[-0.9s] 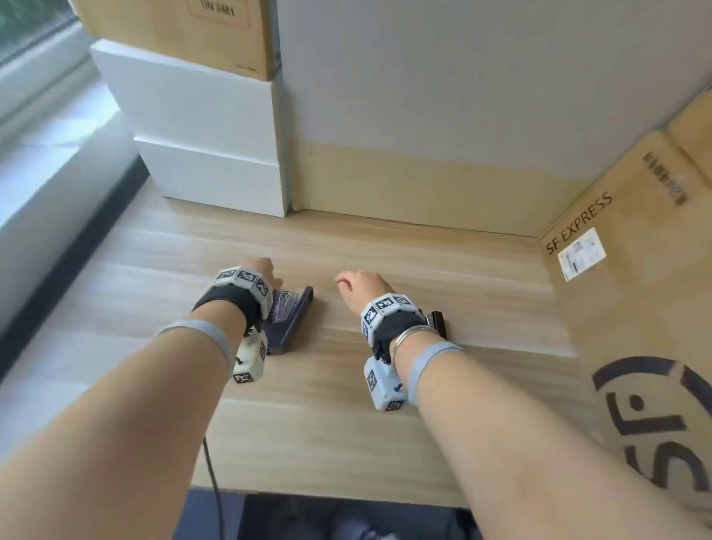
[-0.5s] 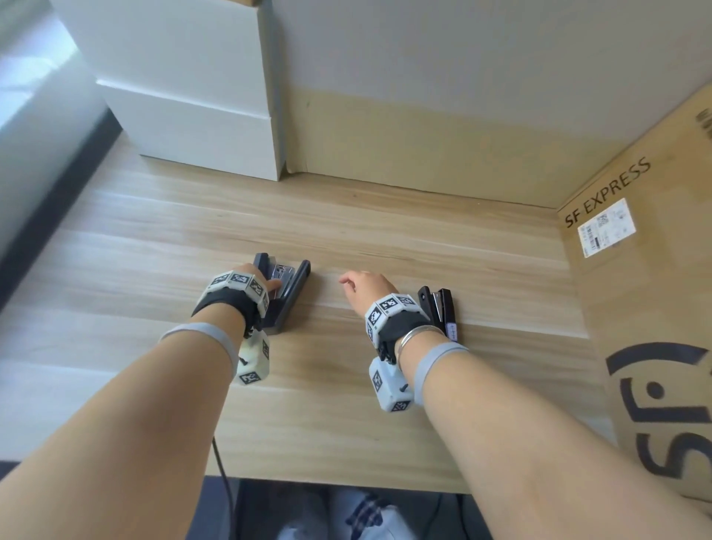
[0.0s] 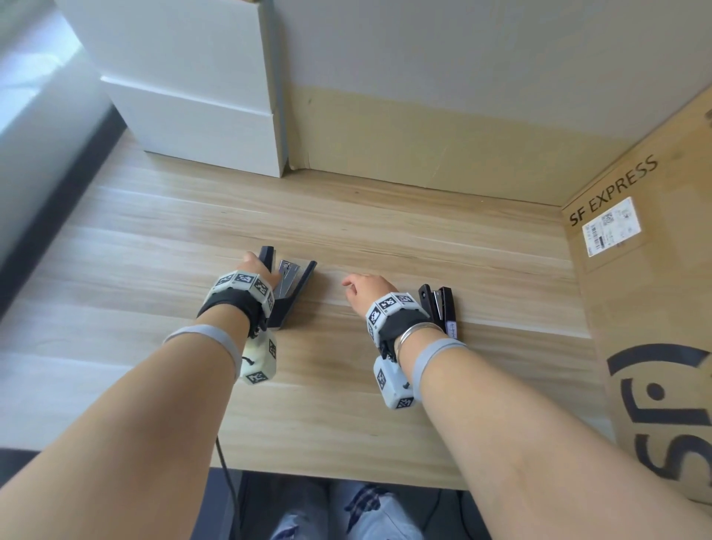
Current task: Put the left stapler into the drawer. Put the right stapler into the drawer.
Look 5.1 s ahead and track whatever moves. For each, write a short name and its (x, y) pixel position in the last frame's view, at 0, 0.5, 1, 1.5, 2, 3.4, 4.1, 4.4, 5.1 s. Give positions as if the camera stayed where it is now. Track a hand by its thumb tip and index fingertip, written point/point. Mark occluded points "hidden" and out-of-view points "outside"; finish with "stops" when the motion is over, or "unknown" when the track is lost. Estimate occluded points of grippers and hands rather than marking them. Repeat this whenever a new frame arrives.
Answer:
large dark gray stapler: (283, 288) (284, 294) (139, 384) outside outside hidden hidden hidden hidden
small black stapler: (441, 311) (441, 311) (441, 311) (441, 311) (441, 311) (441, 311) (434, 296) (436, 304) (378, 315)
left hand: (278, 271)/(252, 267) (291, 281)/(268, 286) (145, 370)/(117, 366) outside outside (93, 538)/(95, 514) (263, 353)/(256, 350) (286, 328)/(282, 324) (234, 347)/(237, 341)
right hand: (351, 286)/(342, 280) (344, 305)/(335, 298) (252, 359)/(248, 348) (186, 403)/(186, 369) (183, 396)/(179, 359) (191, 403)/(184, 368) (417, 323)/(420, 298) (430, 321)/(459, 303) (373, 344)/(393, 317)

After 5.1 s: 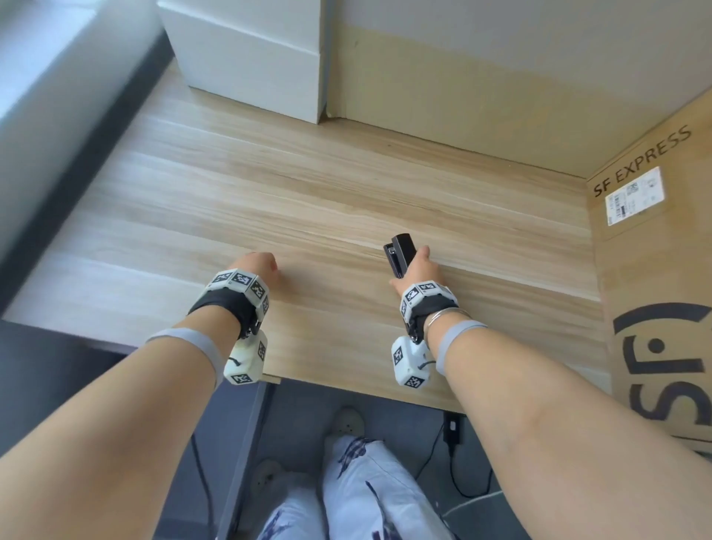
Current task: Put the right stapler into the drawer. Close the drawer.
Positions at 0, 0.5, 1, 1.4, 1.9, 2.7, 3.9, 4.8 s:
small black stapler: (402, 258) (198, 315) (155, 408) (193, 414) (206, 421) (186, 447) (186, 447) hidden
gray drawer with wooden front: (209, 462) (209, 462) (209, 462) (209, 462) (209, 462) (209, 462) (191, 410) (196, 353)
left hand: (270, 271)/(271, 269) (126, 342)/(130, 342) (62, 439)/(82, 435) (100, 440)/(116, 439) (113, 443)/(128, 442) (73, 491)/(89, 483) (129, 474)/(127, 493) (186, 355)/(165, 367)
right hand: (397, 281)/(417, 259) (195, 346)/(211, 310) (149, 418)/(174, 398) (186, 420)/(208, 413) (197, 430)/(221, 423) (153, 355)/(157, 359) (245, 318)/(228, 288) (241, 322)/(226, 290)

